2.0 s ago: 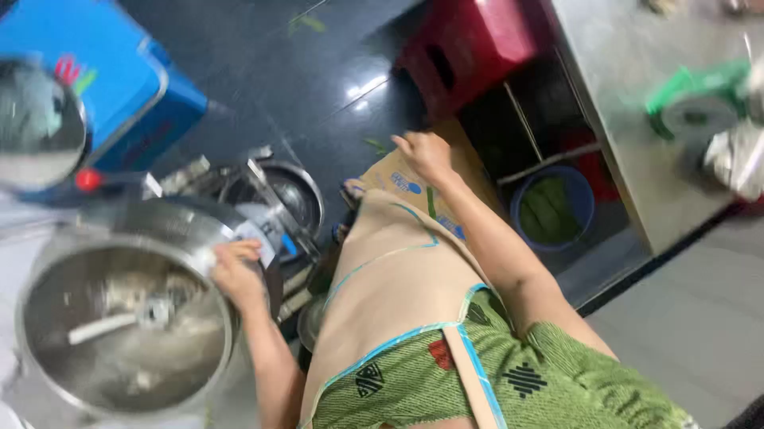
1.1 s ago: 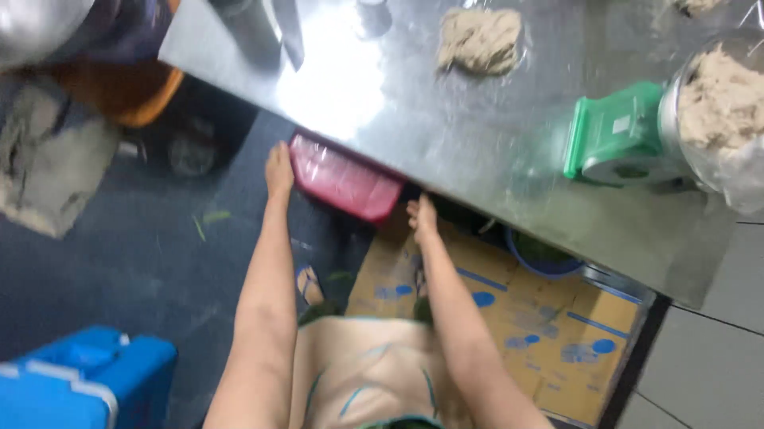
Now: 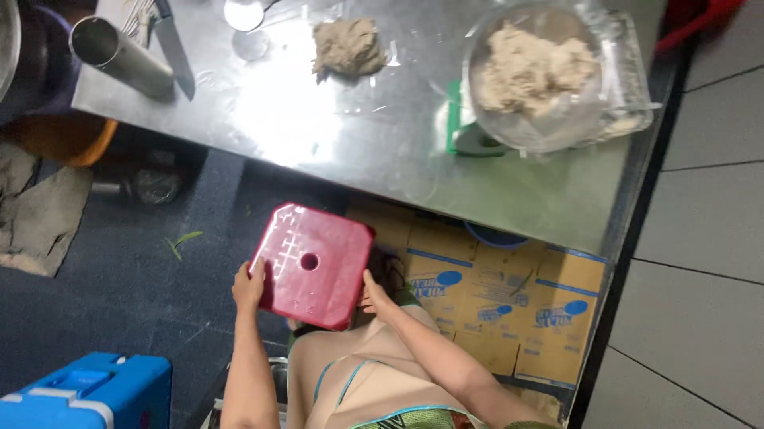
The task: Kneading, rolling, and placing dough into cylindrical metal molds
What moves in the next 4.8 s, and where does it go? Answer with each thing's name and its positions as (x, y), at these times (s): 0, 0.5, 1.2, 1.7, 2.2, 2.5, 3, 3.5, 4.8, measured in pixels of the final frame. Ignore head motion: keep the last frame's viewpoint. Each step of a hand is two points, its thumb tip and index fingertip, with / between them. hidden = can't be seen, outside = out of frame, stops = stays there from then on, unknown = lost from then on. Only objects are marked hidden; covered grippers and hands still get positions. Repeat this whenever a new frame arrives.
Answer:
dark red plastic stool: (310, 265) (298, 304) (320, 267) (315, 255) (315, 255) (315, 255) (315, 255) hidden hidden
green kitchen scale: (472, 125) (472, 125) (472, 125) (472, 125) (472, 125) (472, 125) (472, 125) (472, 125) (518, 50)
left hand: (261, 257)/(250, 262) (252, 272)/(246, 283) (287, 237)/(273, 235) outside (335, 315)/(328, 310) (327, 249)/(320, 245) (269, 126)/(249, 123) (273, 126)/(247, 126) (270, 111)/(259, 126)
right hand: (365, 268)/(356, 290) (354, 249)/(367, 261) (364, 249)/(366, 244) (415, 254)/(419, 273) (536, 200)/(518, 197) (597, 198)/(577, 187) (561, 219)/(560, 208) (526, 238)/(527, 231) (519, 82)/(518, 101)

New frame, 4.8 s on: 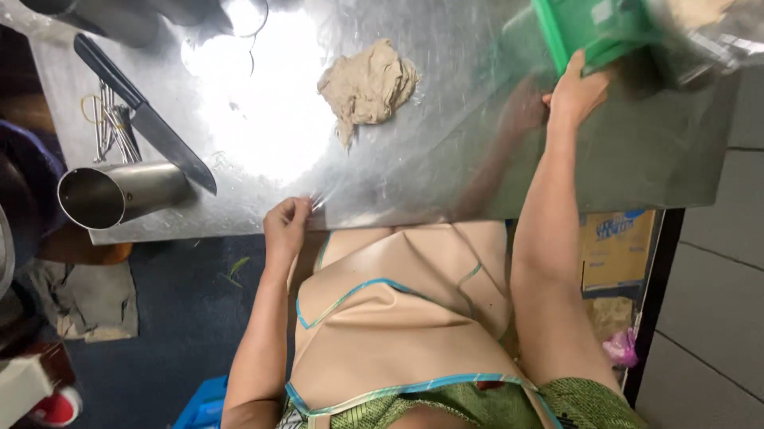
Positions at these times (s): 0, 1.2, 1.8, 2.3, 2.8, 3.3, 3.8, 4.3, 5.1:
green kitchen scale: (593, 30) (586, 59) stops
lump of beige dough: (366, 87) (366, 87) (366, 87) (366, 87) (400, 138) (394, 142) (414, 144) (411, 149) (411, 154)
clear plastic sheet: (376, 125) (416, 156) (413, 161) (405, 156) (397, 154) (390, 142) (410, 150) (409, 155) (438, 162)
left hand: (305, 200)/(300, 223) (292, 194)/(297, 188) (373, 104)/(377, 101) unknown
right hand: (584, 53)/(582, 73) (564, 171)/(572, 165) (450, 85)/(454, 88) (394, 219)/(388, 208) (403, 179)/(411, 180) (399, 113)/(412, 116) (425, 172)/(437, 137) (445, 161)/(457, 162) (544, 154)/(542, 155)

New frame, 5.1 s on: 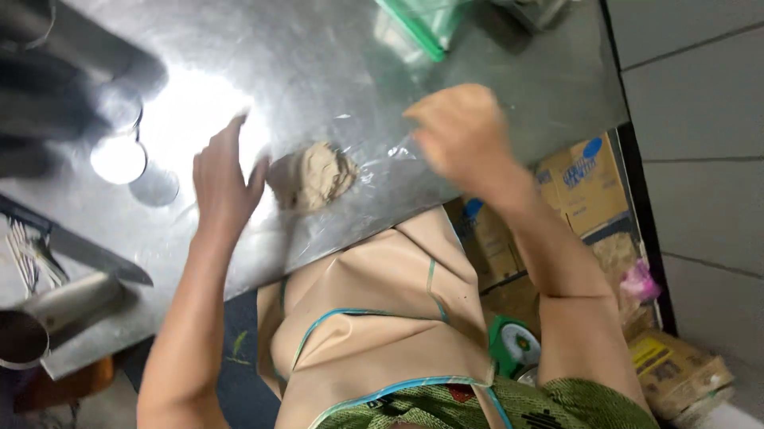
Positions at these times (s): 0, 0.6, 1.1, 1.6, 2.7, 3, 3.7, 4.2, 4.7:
lump of beige dough: (313, 176) (313, 176) (313, 176) (313, 176) (306, 167) (311, 165) (319, 160) (307, 166) (309, 169)
clear plastic sheet: (334, 173) (334, 173) (334, 173) (315, 186) (330, 180) (326, 181) stops
metal spoon: hidden hidden hidden (367, 134) (361, 165) (342, 174) (368, 152) (316, 175) (325, 136)
left hand: (261, 158)/(244, 119) (262, 266)/(257, 260) (265, 243)/(251, 219) (304, 226)/(289, 206) (305, 244)/(256, 187) (304, 254)/(295, 226) (290, 263)/(287, 242) stops

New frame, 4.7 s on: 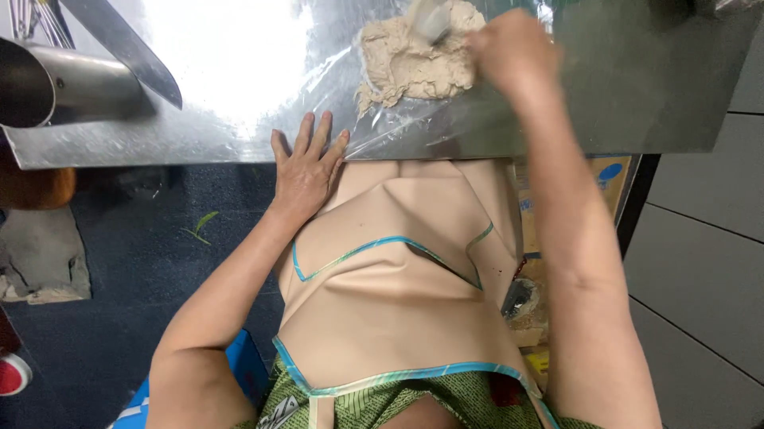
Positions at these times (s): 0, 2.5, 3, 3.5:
metal spoon: (442, 27) (428, 78) (452, 86) (478, 59)
right hand: (475, 43)/(491, 71) (448, 112)/(452, 121) (474, 104)/(475, 115) (503, 75)/(511, 100)

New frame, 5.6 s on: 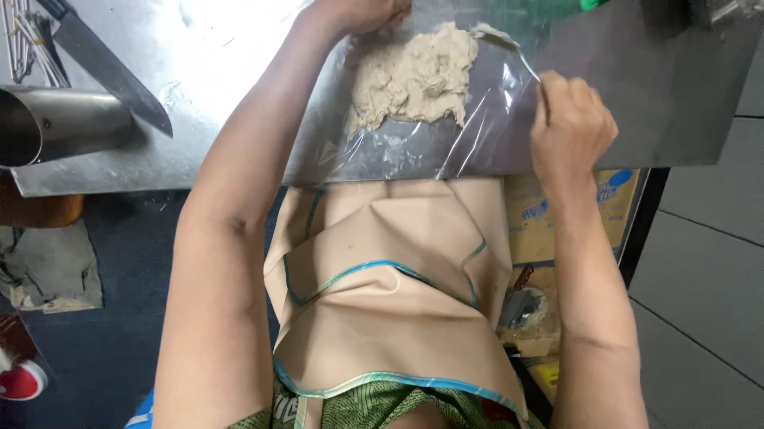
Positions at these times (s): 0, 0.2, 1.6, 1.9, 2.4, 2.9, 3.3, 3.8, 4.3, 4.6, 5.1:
lump of beige dough: (413, 77) (408, 88) (401, 78) (399, 85) (405, 78) (407, 83) stops
metal spoon: (511, 48) (457, 95) (390, 75) (367, 104) (400, 93) (428, 116) (475, 96) (486, 84) (475, 70) (483, 121) (452, 118)
right hand: (547, 82)/(542, 85) (484, 123)/(480, 123) (414, 96)/(410, 108) (393, 126)/(392, 125) (429, 109)/(437, 115) (456, 112)/(473, 126) (505, 107)/(504, 121) (513, 102)/(511, 121) (499, 92)/(493, 107) (517, 134)/(518, 145) (486, 123)/(470, 123)

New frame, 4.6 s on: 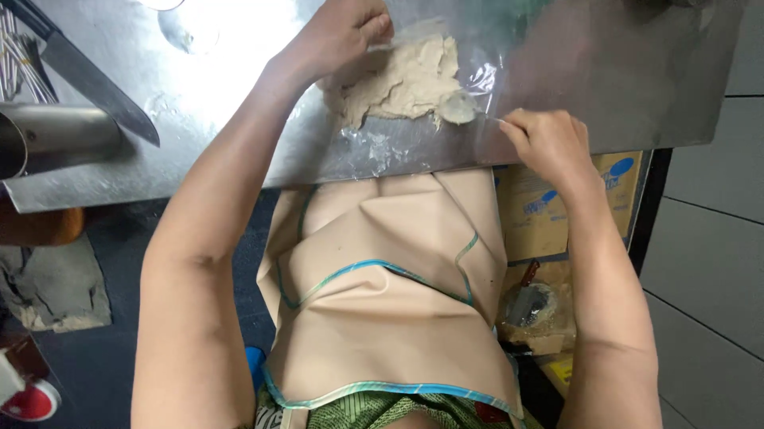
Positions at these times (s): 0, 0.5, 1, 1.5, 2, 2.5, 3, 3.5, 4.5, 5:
lump of beige dough: (400, 81) (394, 81) (390, 79) (395, 79) (392, 80) (390, 82) (395, 78) (396, 78) (383, 74) (390, 76)
metal spoon: (472, 112) (439, 110) (403, 106) (462, 89) (444, 72) (457, 92) (465, 103) (359, 126) (355, 64) (374, 84)
left hand: (386, 21)/(382, 40) (394, 14)/(395, 41) (395, 18)/(391, 45) (396, 18)/(399, 42) (395, 24)/(397, 41) (390, 26)/(389, 45) (393, 27)/(391, 48) (389, 25)/(386, 46) (289, 28)/(311, 41) unknown
right hand: (506, 122)/(508, 134) (473, 112)/(457, 113) (458, 108)/(446, 115) (489, 102)/(504, 130) (470, 87)/(469, 94) (478, 107)/(484, 120) (479, 131)/(474, 135) (385, 148)/(391, 161) (391, 71)/(382, 63) (414, 115)/(404, 101)

